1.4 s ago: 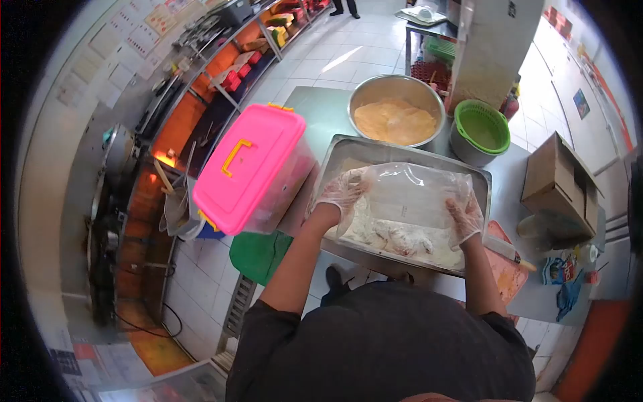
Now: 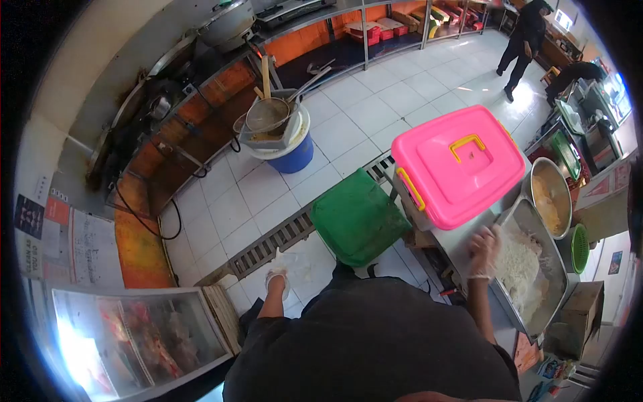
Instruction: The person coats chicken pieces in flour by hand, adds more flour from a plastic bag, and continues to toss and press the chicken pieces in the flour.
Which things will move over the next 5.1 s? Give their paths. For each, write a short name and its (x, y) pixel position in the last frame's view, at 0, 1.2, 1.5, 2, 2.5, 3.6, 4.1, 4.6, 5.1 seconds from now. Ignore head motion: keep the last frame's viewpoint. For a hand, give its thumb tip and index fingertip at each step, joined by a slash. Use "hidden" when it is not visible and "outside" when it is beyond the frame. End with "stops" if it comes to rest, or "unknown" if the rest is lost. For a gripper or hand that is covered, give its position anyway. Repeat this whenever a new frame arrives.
left hand: (283, 268)/(280, 272) (478, 298)/(467, 295) (533, 250)/(517, 247) (529, 259)/(521, 267) (535, 247)/(529, 239) (532, 255)/(519, 255) (523, 282)/(518, 274) (538, 258)/(535, 268) (511, 272)/(500, 279)
right hand: (491, 239)/(493, 226) (542, 359)/(546, 354) (546, 299)/(542, 296) (537, 268)/(528, 270) (538, 264)/(530, 265) (541, 293)/(538, 294) (511, 298)/(512, 293) (545, 275)/(537, 272) (524, 284)/(517, 284)

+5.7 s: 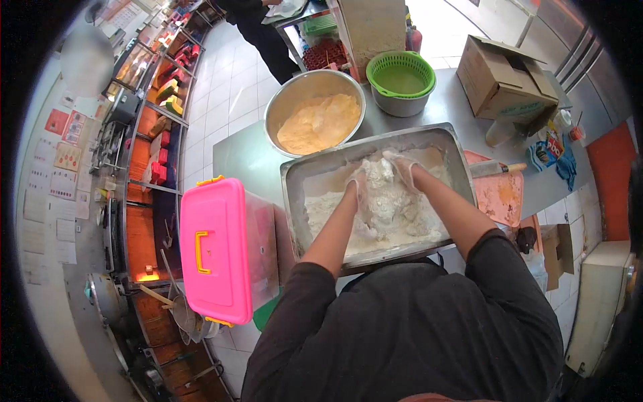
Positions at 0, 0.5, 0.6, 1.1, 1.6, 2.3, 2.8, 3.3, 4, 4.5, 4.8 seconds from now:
flour-coated chicken piece: hidden hidden hidden hidden hidden hidden hidden hidden (363, 178) (337, 186) (335, 201)
flour-coated chicken piece: hidden hidden hidden hidden hidden hidden hidden hidden (398, 163) (417, 162) (423, 162)
left hand: (364, 167)/(372, 173) (372, 189)/(384, 202) (367, 182)/(378, 193) (377, 190)/(385, 201) (350, 165)/(355, 172) (373, 198)/(380, 203) (359, 184)/(358, 188) (352, 186)/(350, 180) (372, 184)/(366, 181) (349, 192)/(345, 187) (347, 204)/(343, 197)
right hand: (386, 159)/(383, 162) (394, 199)/(391, 198) (398, 201)/(396, 198) (392, 204)/(391, 203) (395, 174)/(394, 176) (389, 208)/(390, 211) (378, 196)/(385, 187) (384, 203)/(393, 197) (387, 176)/(387, 169) (411, 164)/(410, 156) (420, 162)/(419, 155)

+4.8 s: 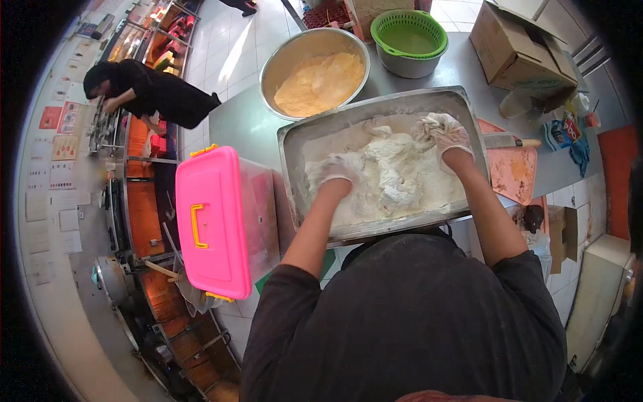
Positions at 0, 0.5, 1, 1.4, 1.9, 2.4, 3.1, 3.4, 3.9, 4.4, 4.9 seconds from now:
flour-coated chicken piece: (337, 166) (339, 166) (342, 163) (361, 146) (336, 150) (336, 160) (337, 170) (330, 162) (354, 150) (344, 150) (340, 166)
flour-coated chicken piece: (433, 128) (433, 130) (430, 130) (408, 128) (438, 125) (422, 149) (439, 156) (443, 160) (397, 152) (398, 142) (417, 144)
left hand: (350, 169)/(345, 161) (342, 174)/(337, 171) (338, 154)/(350, 157) (355, 146)/(365, 144) (335, 159)/(330, 157) (332, 170)/(329, 169) (328, 172)/(325, 172) (337, 164)/(338, 163) (351, 146)/(356, 139) (348, 145)/(334, 136) (327, 155)/(336, 151)
right hand: (430, 127)/(429, 120) (435, 128)/(435, 121) (429, 126)/(428, 122) (398, 129)/(400, 127) (424, 126)/(424, 121) (426, 210)/(428, 201) (437, 169)/(437, 161) (446, 173)/(446, 164) (390, 159)/(396, 149) (397, 153)/(403, 140) (413, 149)/(413, 135)

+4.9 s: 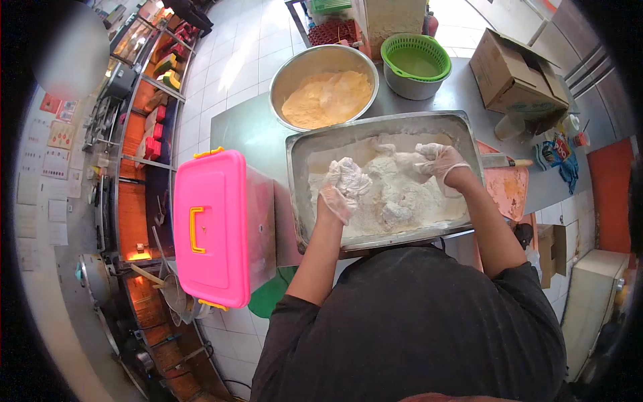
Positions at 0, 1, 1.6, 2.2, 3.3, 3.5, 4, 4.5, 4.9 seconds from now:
rectangular steel flour tray: (384, 182) (384, 182) (384, 182) (384, 182) (390, 181) (394, 178) (406, 172) stops
flour-coated chicken piece: (349, 178) (332, 183) (370, 129) (427, 61) hidden hidden hidden hidden hidden
flour-coated chicken piece: (421, 161) (418, 61) hidden hidden hidden hidden hidden hidden hidden
left hand: (337, 167)/(345, 164) (334, 180)/(327, 172) (371, 122)/(370, 116) (432, 62)/(431, 59) (351, 181)/(345, 171) (352, 172)/(349, 160) (396, 150)/(402, 155) (370, 158)/(366, 154) (406, 148)/(403, 142)
right hand: (418, 165)/(418, 153) (412, 52)/(413, 53) (438, 138)/(436, 128) (460, 199)/(461, 190) (456, 183)/(471, 162) (454, 189)/(464, 172) (407, 161)/(404, 159) (423, 144)/(417, 149) (425, 169)/(421, 170)

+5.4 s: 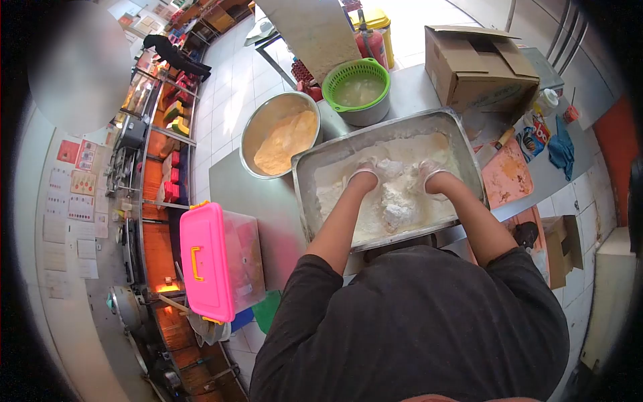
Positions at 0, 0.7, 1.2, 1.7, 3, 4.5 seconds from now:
flour-coated chicken piece: hidden hidden (430, 157) (401, 150) (412, 161) (428, 165)
left hand: (379, 174)/(376, 167) (380, 166)/(377, 171) (378, 162)/(375, 162) (382, 155)/(389, 150) (383, 159)/(388, 156) (389, 166)/(387, 170)
right hand: (421, 187)/(423, 180) (415, 191)/(418, 184) (423, 156)/(424, 154) (405, 151)/(405, 145) (412, 154)/(409, 155) (419, 172)/(419, 165)

